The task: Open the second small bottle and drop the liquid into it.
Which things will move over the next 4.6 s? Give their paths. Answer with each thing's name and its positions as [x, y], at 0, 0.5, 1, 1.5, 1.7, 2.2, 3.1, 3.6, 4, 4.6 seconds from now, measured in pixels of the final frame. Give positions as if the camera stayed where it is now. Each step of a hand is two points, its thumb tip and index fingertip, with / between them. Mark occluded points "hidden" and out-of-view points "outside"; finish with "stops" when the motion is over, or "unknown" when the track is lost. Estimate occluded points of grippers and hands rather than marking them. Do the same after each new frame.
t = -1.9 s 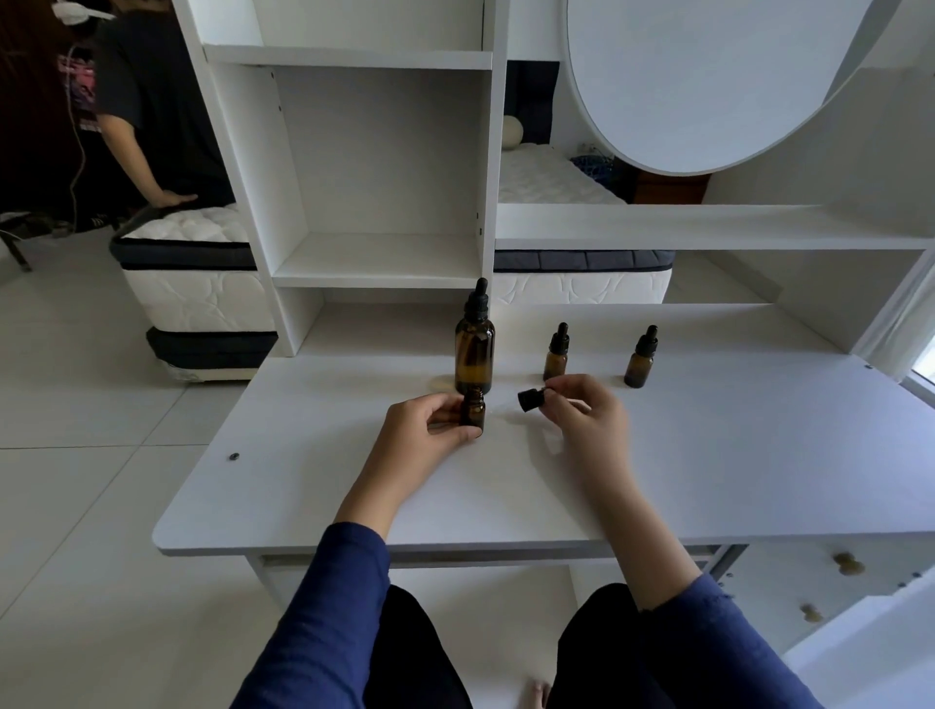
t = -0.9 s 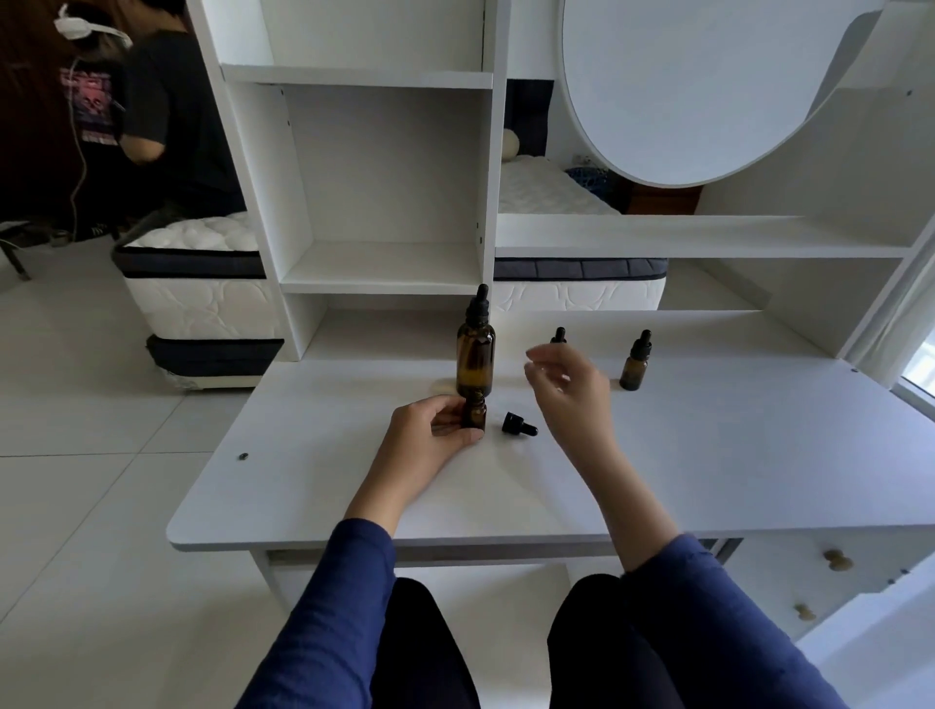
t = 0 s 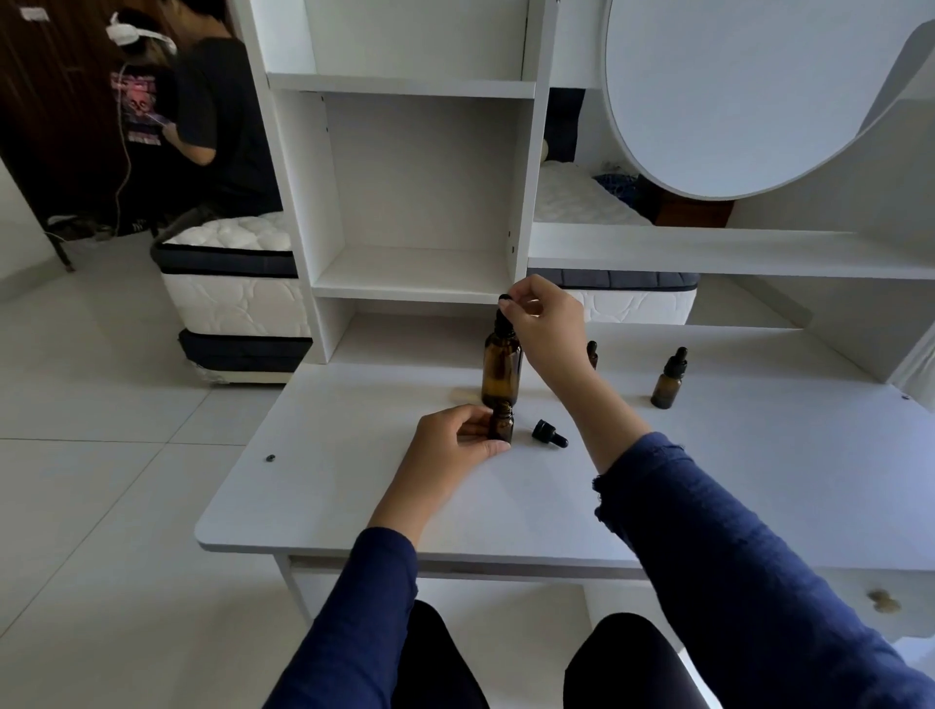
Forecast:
large black-capped glass dropper: [504, 319] [503, 288] [536, 230] [525, 310] [522, 319] [529, 297] [514, 290] [504, 319] stops
right hand: [507, 297]/[507, 301] [510, 269]/[506, 255] [551, 205]/[546, 195] [534, 291]/[529, 281] [530, 297]/[525, 289] [538, 278]/[533, 268] [525, 272]/[520, 262] [511, 299]/[506, 295] stops

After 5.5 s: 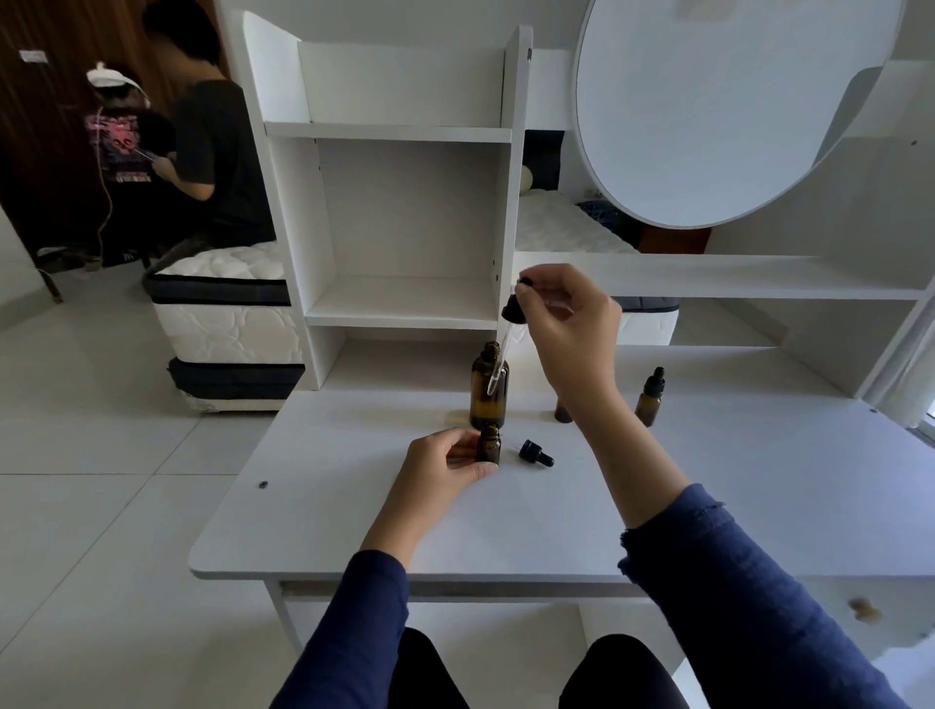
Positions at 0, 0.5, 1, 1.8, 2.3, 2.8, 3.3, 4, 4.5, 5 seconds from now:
large black-capped glass dropper: [516, 308] [511, 352] [520, 311] [495, 315] [490, 344] [490, 345] [498, 290] [503, 335] [506, 348] [512, 306]
right hand: [526, 289]/[521, 279] [520, 333]/[514, 325] [531, 296]/[527, 287] [504, 297]/[501, 288] [496, 326]/[492, 322] [495, 329]/[493, 322] [510, 273]/[505, 261] [513, 316]/[506, 306] [512, 328]/[505, 325] [523, 289]/[522, 282]

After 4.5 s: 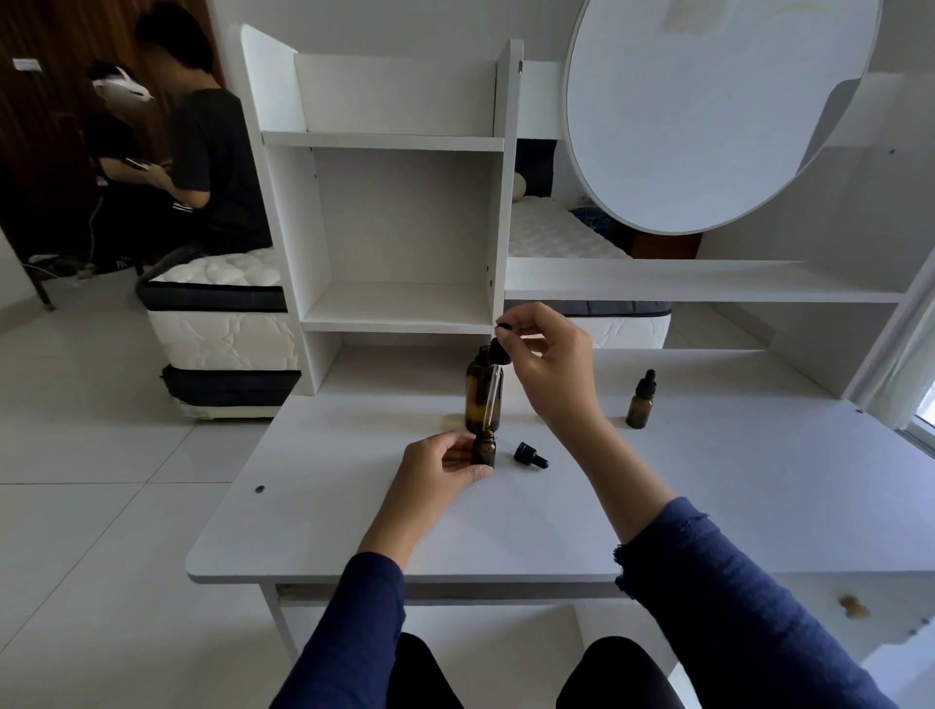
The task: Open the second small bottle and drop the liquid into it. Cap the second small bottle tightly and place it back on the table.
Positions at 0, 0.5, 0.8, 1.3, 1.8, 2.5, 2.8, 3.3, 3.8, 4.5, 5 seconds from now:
small black dropper cap: [529, 455] [529, 455] [529, 455] [529, 455] [529, 455] [539, 419] [522, 410] [485, 421] stops
large black-capped glass dropper: [500, 351] [505, 310] [516, 285] [490, 324] [487, 346] stops
right hand: [505, 332]/[499, 329] [516, 293]/[515, 286] [527, 269]/[527, 261] [497, 307]/[493, 297] [519, 368]/[516, 349] [533, 427]/[537, 414] [510, 420]/[507, 406] [477, 434]/[486, 432] [486, 432]/[473, 410] [487, 417]/[489, 388] [482, 432]/[477, 411]

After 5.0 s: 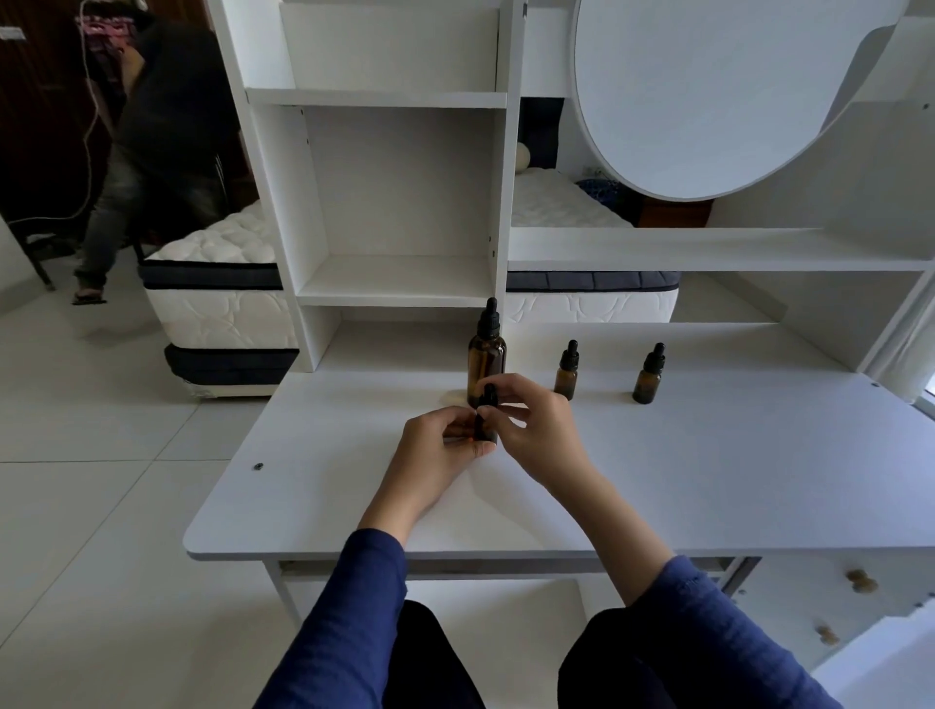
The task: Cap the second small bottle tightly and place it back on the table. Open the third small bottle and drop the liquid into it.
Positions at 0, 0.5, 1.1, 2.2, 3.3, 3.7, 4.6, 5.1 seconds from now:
small amber glass bottle: [485, 430] [485, 431] [553, 435] [671, 391] stops
small black dropper cap: [488, 399] [490, 400] [561, 401] [681, 362] stops
small amber glass bottle: [565, 383] [565, 383] [565, 383] [565, 383] [563, 383] [546, 419] [480, 432] [481, 433]
small black dropper cap: [570, 357] [570, 357] [570, 357] [570, 357] [565, 359] [550, 393] [485, 403] [485, 404]
left hand: [492, 442]/[492, 421] [493, 439]/[495, 420] [469, 428]/[470, 405] [464, 426]/[462, 393] [464, 424]/[462, 391] [469, 428]/[463, 402] [491, 453]/[492, 427] [491, 452]/[494, 425]
right hand: [485, 408]/[480, 386] [485, 409]/[487, 392] [551, 406]/[555, 386] [676, 382]/[677, 365] [557, 374]/[563, 353] [542, 408]/[544, 398] [472, 413]/[482, 402] [478, 409]/[478, 400]

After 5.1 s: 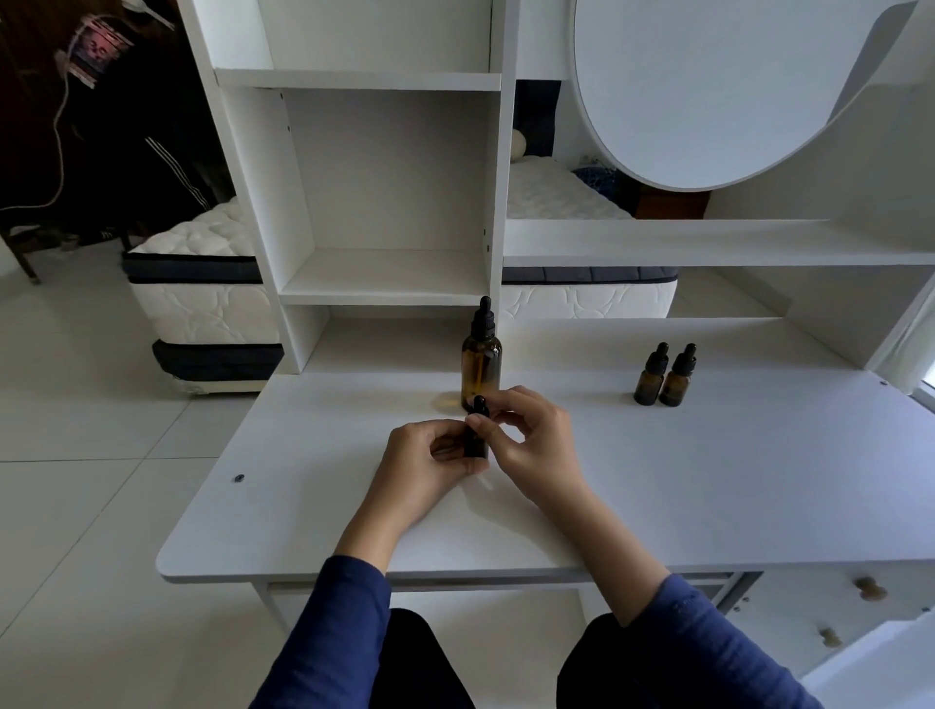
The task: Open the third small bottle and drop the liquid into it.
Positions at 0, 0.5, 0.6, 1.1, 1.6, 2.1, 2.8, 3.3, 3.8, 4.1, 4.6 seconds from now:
large black-capped glass dropper: [484, 319] [484, 319] [484, 319] [484, 319] [484, 319] [484, 319] [484, 319] [482, 322] [482, 323] [487, 290] [512, 236]
small black dropper cap: [479, 411] [480, 410] [480, 410] [480, 413] [501, 386] [554, 413] [546, 429] stops
right hand: [471, 416]/[472, 406] [474, 410]/[481, 393] [474, 408]/[481, 396] [488, 402]/[480, 381] [509, 378]/[509, 364] [565, 410]/[563, 403] [567, 433]/[556, 402] [485, 299]/[487, 294] [488, 298]/[483, 298] [496, 265]/[489, 263] [527, 205]/[521, 204]

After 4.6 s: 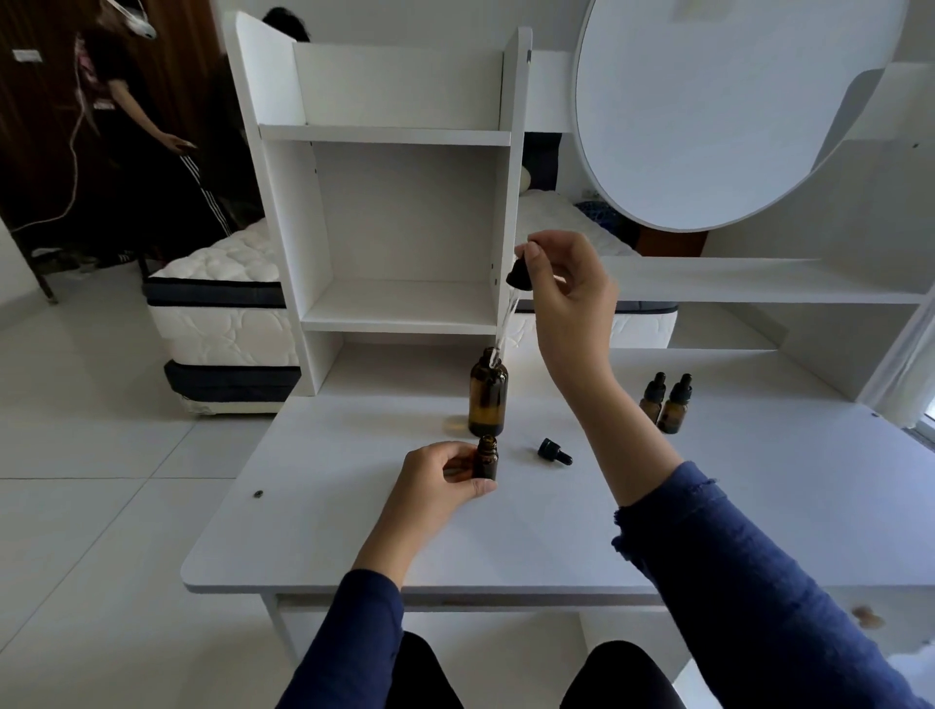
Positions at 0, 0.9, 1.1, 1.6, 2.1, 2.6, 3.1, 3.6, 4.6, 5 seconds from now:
large black-capped glass dropper: [520, 275] [500, 362] [514, 330] [520, 275] [491, 338] [489, 353] [491, 339] [500, 271] [497, 353] [500, 327]
right hand: [533, 248]/[529, 247] [508, 342]/[498, 340] [520, 308]/[517, 305] [530, 253]/[527, 250] [499, 317]/[494, 315] [495, 331]/[489, 334] [502, 317]/[493, 314] [511, 248]/[504, 246] [502, 332]/[497, 333] [508, 304]/[504, 305]

